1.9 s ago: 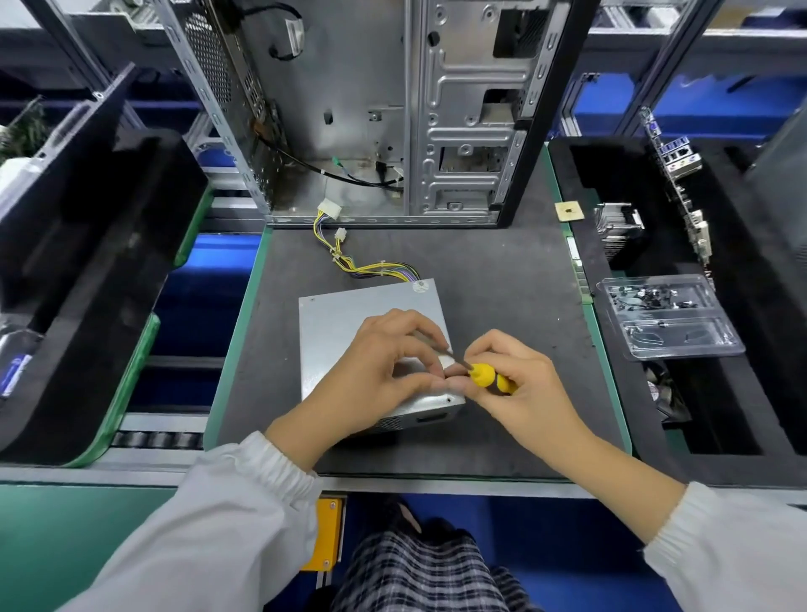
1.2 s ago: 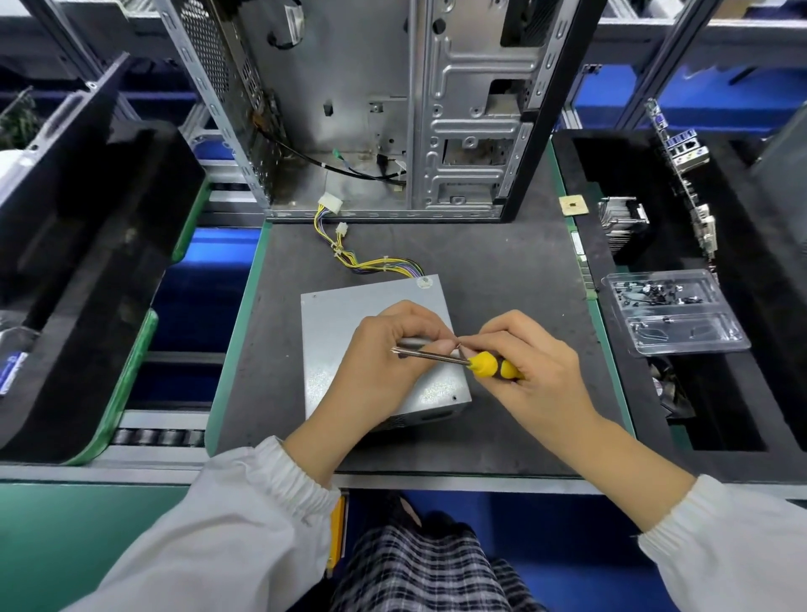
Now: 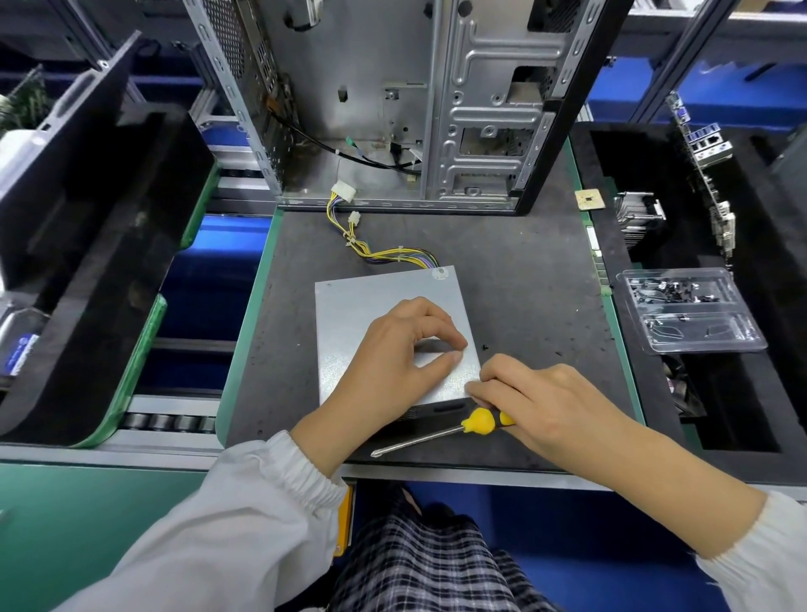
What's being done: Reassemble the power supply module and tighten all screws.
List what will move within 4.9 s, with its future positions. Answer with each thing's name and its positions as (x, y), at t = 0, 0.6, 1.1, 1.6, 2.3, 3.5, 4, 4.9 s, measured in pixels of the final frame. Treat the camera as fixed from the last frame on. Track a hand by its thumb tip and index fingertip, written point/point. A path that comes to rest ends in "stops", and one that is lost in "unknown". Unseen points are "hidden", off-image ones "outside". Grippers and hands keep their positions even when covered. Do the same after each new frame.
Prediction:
yellow and black screwdriver: (474, 423) (509, 396) (573, 340) (545, 353) (539, 350) (496, 340) (498, 349) (511, 333)
small screw: hidden hidden (473, 374) (472, 385) (472, 385) (478, 393) (473, 400) (487, 396)
left hand: (458, 352)/(467, 346) (483, 392)/(474, 380) (478, 393)/(480, 389) (476, 392)/(476, 388) (477, 392)/(474, 389) (494, 355)/(503, 360) (521, 364)/(542, 333) (519, 353)/(511, 318)
right hand: (500, 408)/(482, 395) (484, 405)/(473, 394) (584, 356)/(558, 335) (529, 351)/(511, 336) (521, 348)/(503, 333) (496, 320)/(479, 293) (490, 293)/(491, 286) (511, 259)/(580, 268)

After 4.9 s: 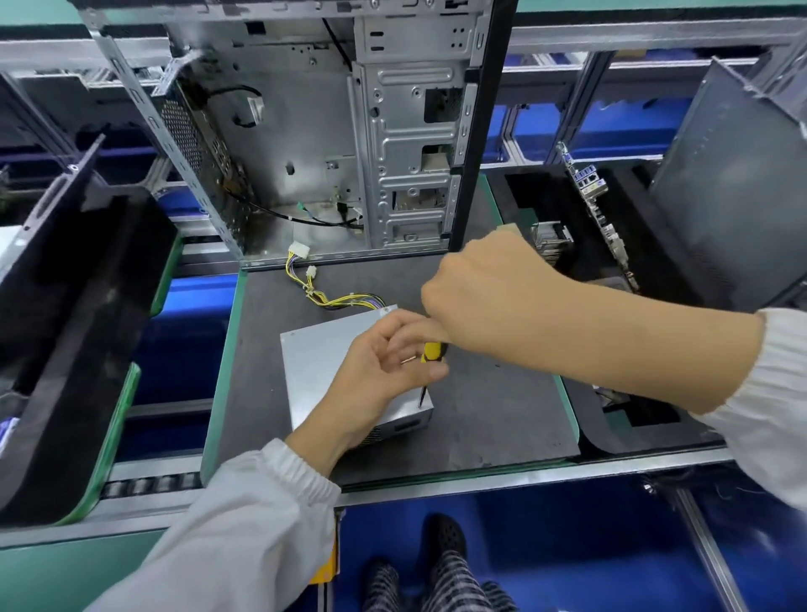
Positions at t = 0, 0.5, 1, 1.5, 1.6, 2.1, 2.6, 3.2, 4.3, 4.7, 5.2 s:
yellow and black screwdriver: (431, 355) (440, 349) (438, 362) (431, 362) (436, 360) (426, 361) (463, 318) (319, 339) (311, 446) (304, 474) (305, 472)
left hand: (442, 369)/(435, 343) (445, 351)/(458, 351) (435, 343)/(450, 360) (430, 343)/(446, 364) (433, 344)/(451, 336) (428, 338)/(434, 337) (441, 347)/(436, 344) (290, 370)/(301, 373) (303, 433)/(306, 413) (303, 456)/(311, 422) (305, 450)/(311, 420)
right hand: (422, 300)/(463, 303) (427, 328)/(430, 309) (464, 338)/(442, 335) (457, 330)/(429, 326) (442, 306)/(438, 306) (489, 333)/(437, 332) (472, 301)/(481, 288) (299, 364)/(295, 356) (312, 430)/(307, 423) (293, 446)/(303, 439) (293, 447)/(304, 437)

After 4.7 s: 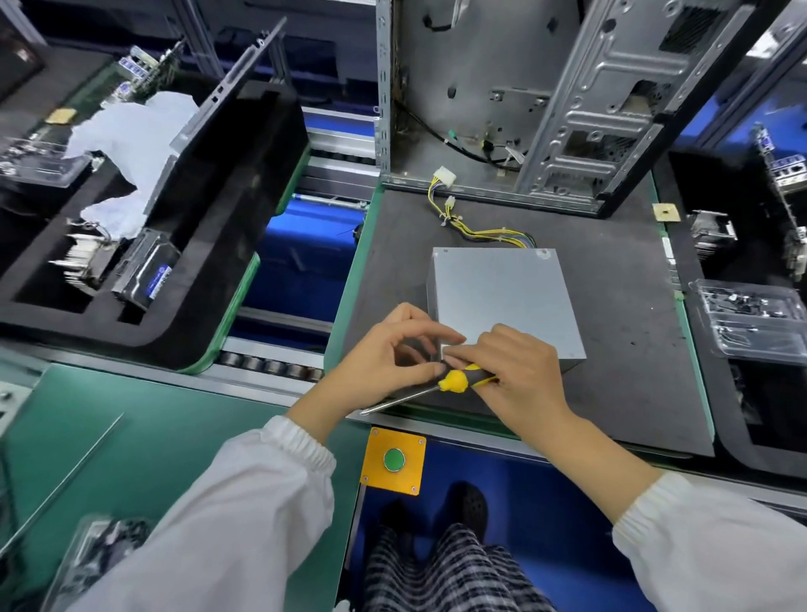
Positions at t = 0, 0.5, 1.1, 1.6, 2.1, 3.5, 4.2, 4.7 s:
yellow and black screwdriver: (451, 382) (453, 381) (452, 386) (472, 369) (460, 388) (467, 397) (507, 335) (525, 317)
right hand: (451, 351)/(451, 350) (450, 352)/(452, 349) (452, 359)/(451, 348) (461, 343)/(460, 335) (461, 350)/(458, 345) (474, 381)/(438, 354) (509, 347)/(513, 331) (538, 320)/(548, 315)

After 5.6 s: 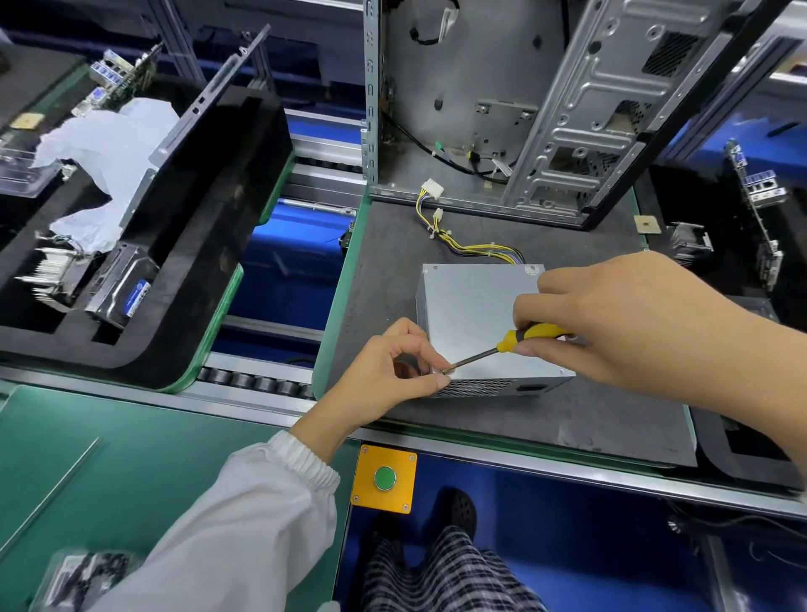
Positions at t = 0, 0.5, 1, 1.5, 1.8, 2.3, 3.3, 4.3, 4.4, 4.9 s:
yellow and black screwdriver: (508, 343) (497, 341) (483, 337) (467, 341) (470, 335) (462, 327) (470, 333) (470, 333) (468, 330) (460, 322)
left hand: (448, 379)/(451, 369) (446, 379)/(449, 370) (450, 382)/(451, 372) (455, 381)/(454, 365) (455, 371)/(453, 364) (454, 365)/(457, 358) (457, 378)/(451, 368) (481, 349)/(486, 332) (473, 348)/(484, 341) (469, 333)/(481, 320)
right hand: (520, 348)/(528, 336) (498, 341)/(499, 322) (494, 324)/(508, 325) (446, 315)/(493, 291) (485, 303)/(476, 292) (486, 273)/(467, 275) (496, 280)/(503, 281) (447, 275)/(503, 256) (475, 306)/(439, 287) (481, 296)/(450, 294)

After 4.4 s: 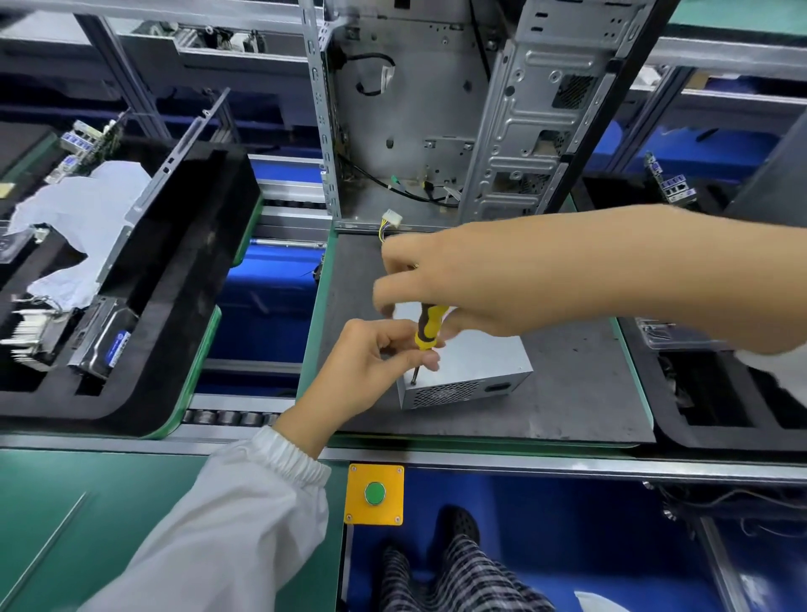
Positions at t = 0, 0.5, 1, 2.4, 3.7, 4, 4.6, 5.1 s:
yellow and black screwdriver: (425, 338) (416, 331) (433, 337) (689, 291) (667, 293) (677, 285) (676, 284) (541, 288)
left hand: (434, 355)/(442, 346) (426, 340)/(435, 328) (418, 374)/(425, 365) (583, 338)/(578, 331) (584, 299)/(581, 299) (587, 295)/(585, 297) (589, 283)/(589, 291) (528, 293)/(542, 306)
right hand: (426, 316)/(394, 303) (431, 307)/(404, 308) (430, 299)/(441, 287) (672, 311)/(693, 323) (662, 300)/(683, 304) (670, 294)/(681, 298) (671, 290)/(680, 292) (529, 295)/(537, 295)

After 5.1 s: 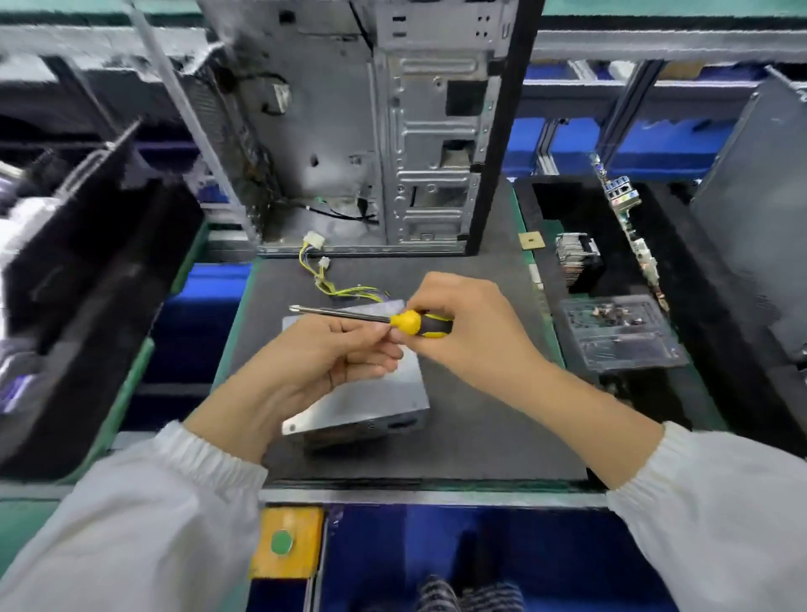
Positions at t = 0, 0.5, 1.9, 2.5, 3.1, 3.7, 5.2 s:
yellow and black screwdriver: (405, 322) (320, 376) (320, 402) (294, 401) (290, 391) (266, 390) (234, 402)
small screw: hidden (275, 411) (295, 426) (296, 425) (289, 427) stops
left hand: (386, 329)/(402, 343) (274, 420)/(273, 408) (302, 429)/(297, 424) (305, 427)/(292, 425) (299, 428)/(294, 417) (303, 430)/(291, 427) (288, 428)/(286, 423)
right hand: (391, 330)/(401, 330) (305, 392)/(315, 373) (311, 419)/(315, 397) (281, 410)/(284, 394) (269, 402)/(287, 380) (252, 366)/(267, 349) (249, 362)/(214, 369)

